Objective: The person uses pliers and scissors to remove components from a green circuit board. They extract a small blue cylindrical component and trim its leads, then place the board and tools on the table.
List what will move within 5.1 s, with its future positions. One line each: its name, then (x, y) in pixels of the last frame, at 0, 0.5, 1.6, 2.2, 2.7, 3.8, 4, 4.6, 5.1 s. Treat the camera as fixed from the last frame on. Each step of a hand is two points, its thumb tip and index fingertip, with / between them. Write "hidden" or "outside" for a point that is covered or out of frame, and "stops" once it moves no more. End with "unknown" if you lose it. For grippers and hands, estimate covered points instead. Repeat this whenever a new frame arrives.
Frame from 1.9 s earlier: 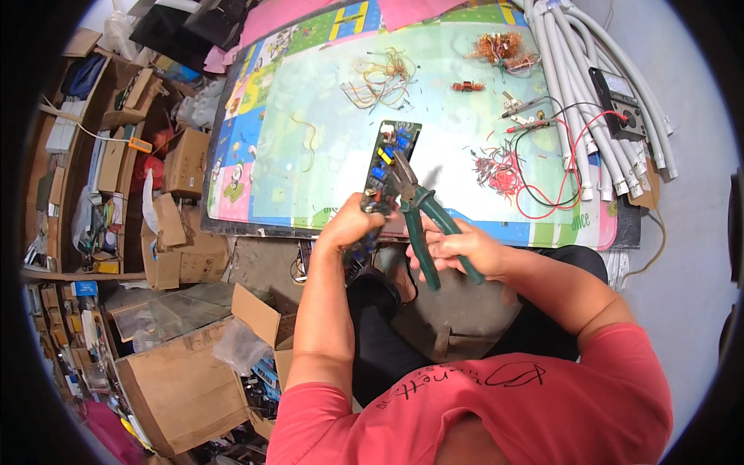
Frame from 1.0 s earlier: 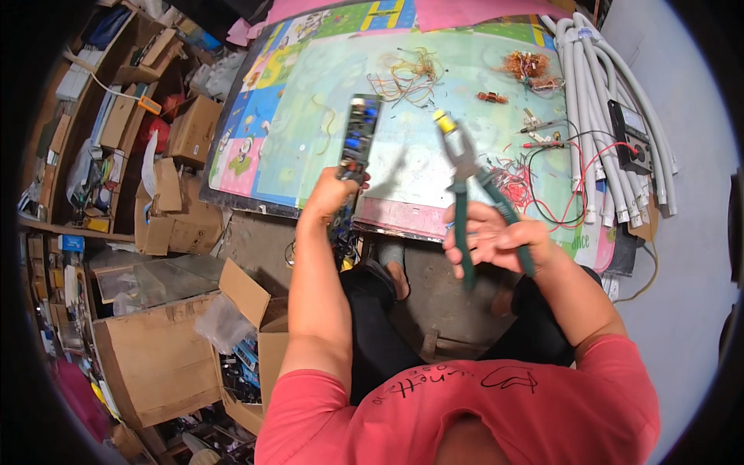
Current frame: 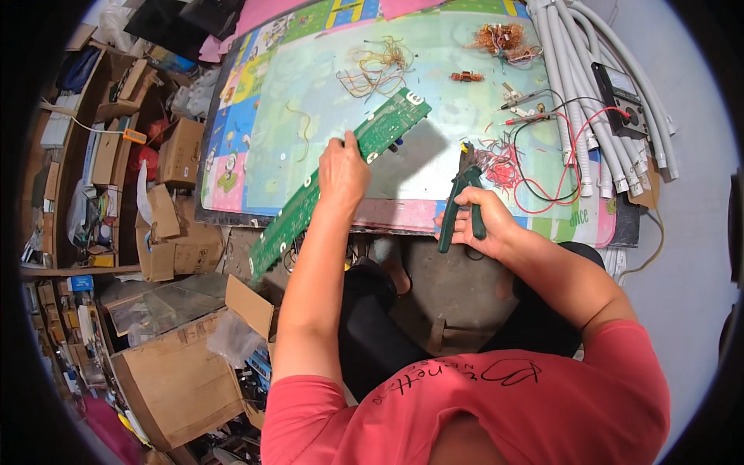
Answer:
long green circuit board: (335, 177) (369, 126) (365, 132) stops
green-handled pliers: (465, 189) (472, 194) (451, 238) (443, 218) (442, 217) (437, 220) (436, 220) (448, 223) (503, 196)
small blue and yellow component: (465, 146) (463, 145) (427, 199) (384, 172) (385, 169) (390, 166) (389, 167) (362, 169) (339, 206)
left hand: (350, 154)/(348, 138) (390, 115)/(392, 95) (413, 221)/(429, 189) (392, 185)/(382, 161) (390, 182)/(386, 159) (392, 181)/(381, 149) (393, 182)/(383, 151) (362, 174)/(359, 161) (331, 206)/(336, 202)
right hand: (458, 196)/(454, 204) (466, 231)/(463, 221) (460, 275)/(434, 239) (453, 266)/(430, 231) (456, 263)/(436, 237) (454, 265)/(437, 250) (455, 264)/(435, 248) (458, 254)/(444, 249) (493, 211)/(486, 211)

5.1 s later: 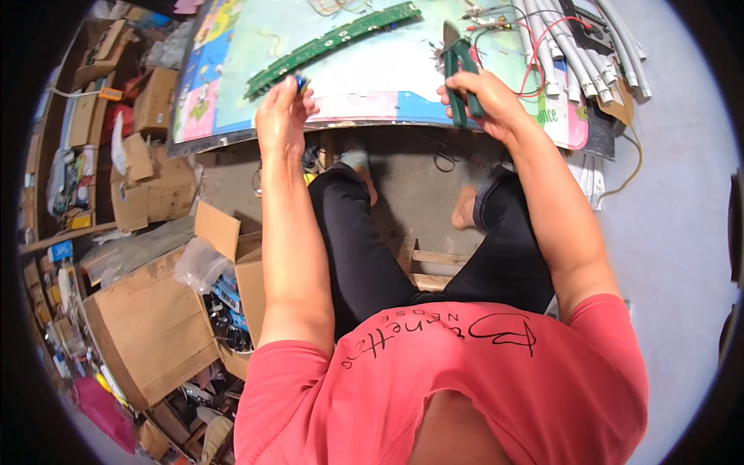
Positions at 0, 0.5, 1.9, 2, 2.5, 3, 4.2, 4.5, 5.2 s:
green-handled pliers: (458, 64) (452, 52) (484, 127) (485, 130) (494, 115) (497, 114) (438, 145) (429, 151) (431, 148)
small blue and yellow component: (299, 83) (276, 144) (423, 142) hidden hidden hidden (408, 137) stops
left hand: (290, 81)/(297, 82) (271, 144)/(273, 144) (418, 141)/(429, 142) (419, 131)/(431, 131) (414, 98)/(424, 86) (411, 126)/(419, 110) (411, 144)/(402, 140) (411, 142)/(405, 137) (413, 141)/(406, 135)
right hand: (449, 76)/(443, 81) (449, 76)/(442, 84) (468, 149)/(470, 139) (468, 150)/(470, 140) (484, 131)/(482, 125) (489, 128)/(485, 122) (449, 176)/(452, 161) (443, 181)/(446, 166) (440, 174)/(446, 169)

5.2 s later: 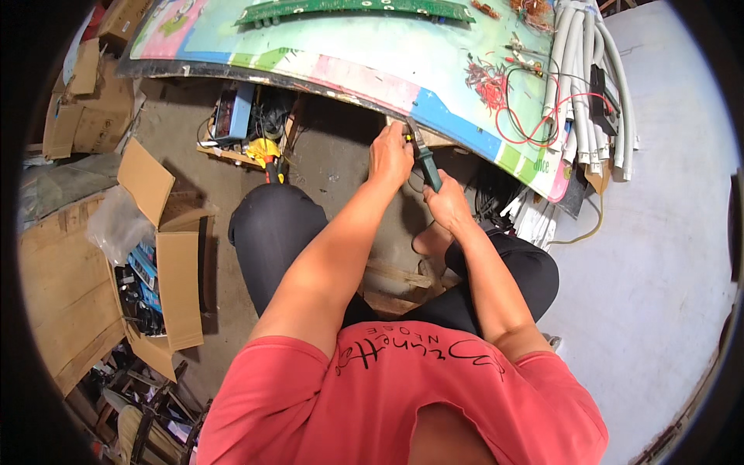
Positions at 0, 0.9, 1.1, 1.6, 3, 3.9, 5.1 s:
green-handled pliers: (424, 156) (457, 129) (423, 154) (423, 146) (420, 162) (432, 155) (421, 161)
left hand: (406, 142)/(402, 134) (407, 142)/(402, 134) (408, 141)/(403, 133) (407, 143)/(402, 136) (393, 133)/(390, 136) (411, 142)/(406, 131) (398, 132)/(395, 126)
right hand: (426, 186)/(432, 182) (433, 163)/(440, 154) (423, 176)/(432, 176) (422, 174)/(430, 170) (416, 196)/(422, 207) (427, 188)/(434, 190) (421, 193)/(426, 195)

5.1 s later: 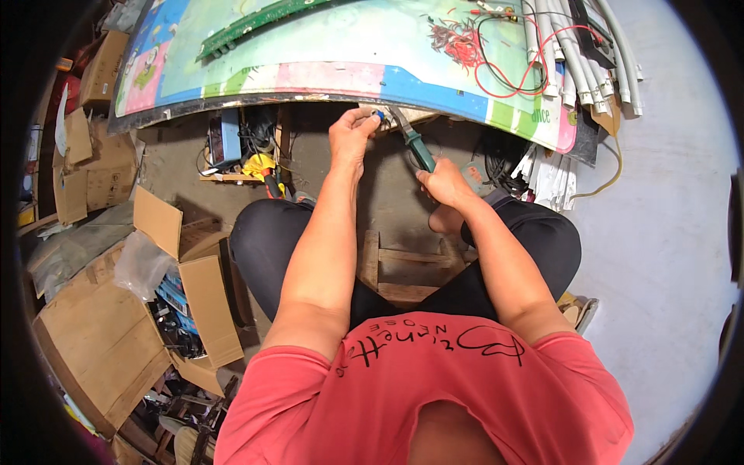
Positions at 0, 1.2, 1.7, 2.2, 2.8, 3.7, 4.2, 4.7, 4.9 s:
green-handled pliers: (413, 139) (402, 139) (398, 132) (406, 110) (397, 136) (402, 136) (399, 138) (392, 124) (393, 133)
small blue and yellow component: (380, 115) (377, 121) (376, 123) (374, 122) (375, 121) (373, 132) (369, 126) (374, 125) (375, 125)
left hand: (379, 117)/(375, 111) (371, 127)/(364, 115) (372, 126)/(370, 120) (374, 126)/(370, 120) (372, 125)/(368, 123) (372, 137)/(371, 130) (365, 130)/(362, 127) (371, 127)/(369, 125) (374, 125)/(371, 124)
right hand: (418, 173)/(426, 174) (405, 174)/(414, 176) (400, 166)/(408, 167) (402, 153)/(409, 154) (399, 162)/(407, 164) (425, 169)/(430, 162) (418, 171)/(423, 164) (400, 159)/(408, 155) (402, 160)/(410, 157)

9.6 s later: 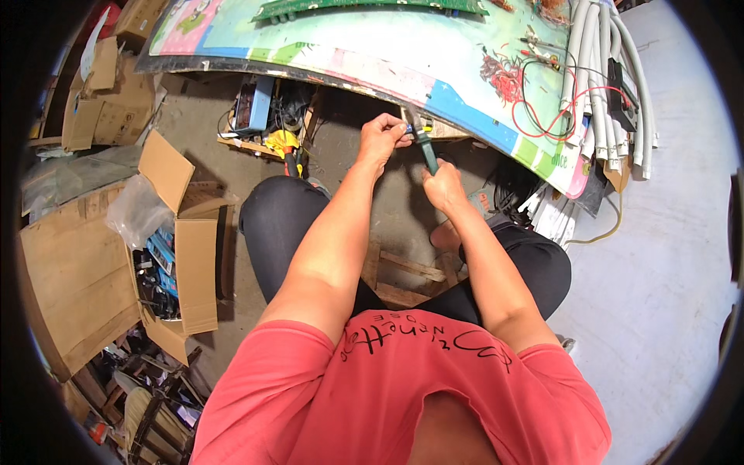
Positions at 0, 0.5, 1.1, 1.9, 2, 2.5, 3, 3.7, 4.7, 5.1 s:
green-handled pliers: (423, 139) (424, 138) (425, 139) (447, 154) (440, 155) (429, 154) (418, 167) (417, 166) (412, 165) (415, 172)
small blue and yellow component: (409, 129) (407, 128) (411, 131) (389, 126) (388, 125) (383, 124) (389, 127) (391, 129) (388, 129) (372, 112)
left hand: (404, 126)/(405, 127) (411, 135)/(405, 125) (414, 135)/(407, 129) (382, 120)/(389, 127) (380, 119)/(388, 128) (375, 116)/(383, 129) (384, 115)/(382, 129) (394, 116)/(384, 130) (376, 112)/(374, 125) (365, 96)/(373, 113)
right hand: (425, 168)/(431, 170) (423, 170)/(430, 175) (423, 171)/(429, 175) (450, 189)/(466, 185) (446, 191)/(461, 187) (434, 189)/(448, 186) (419, 192)/(428, 201) (417, 198)/(423, 202) (421, 202)/(430, 194) (420, 207)/(425, 206)

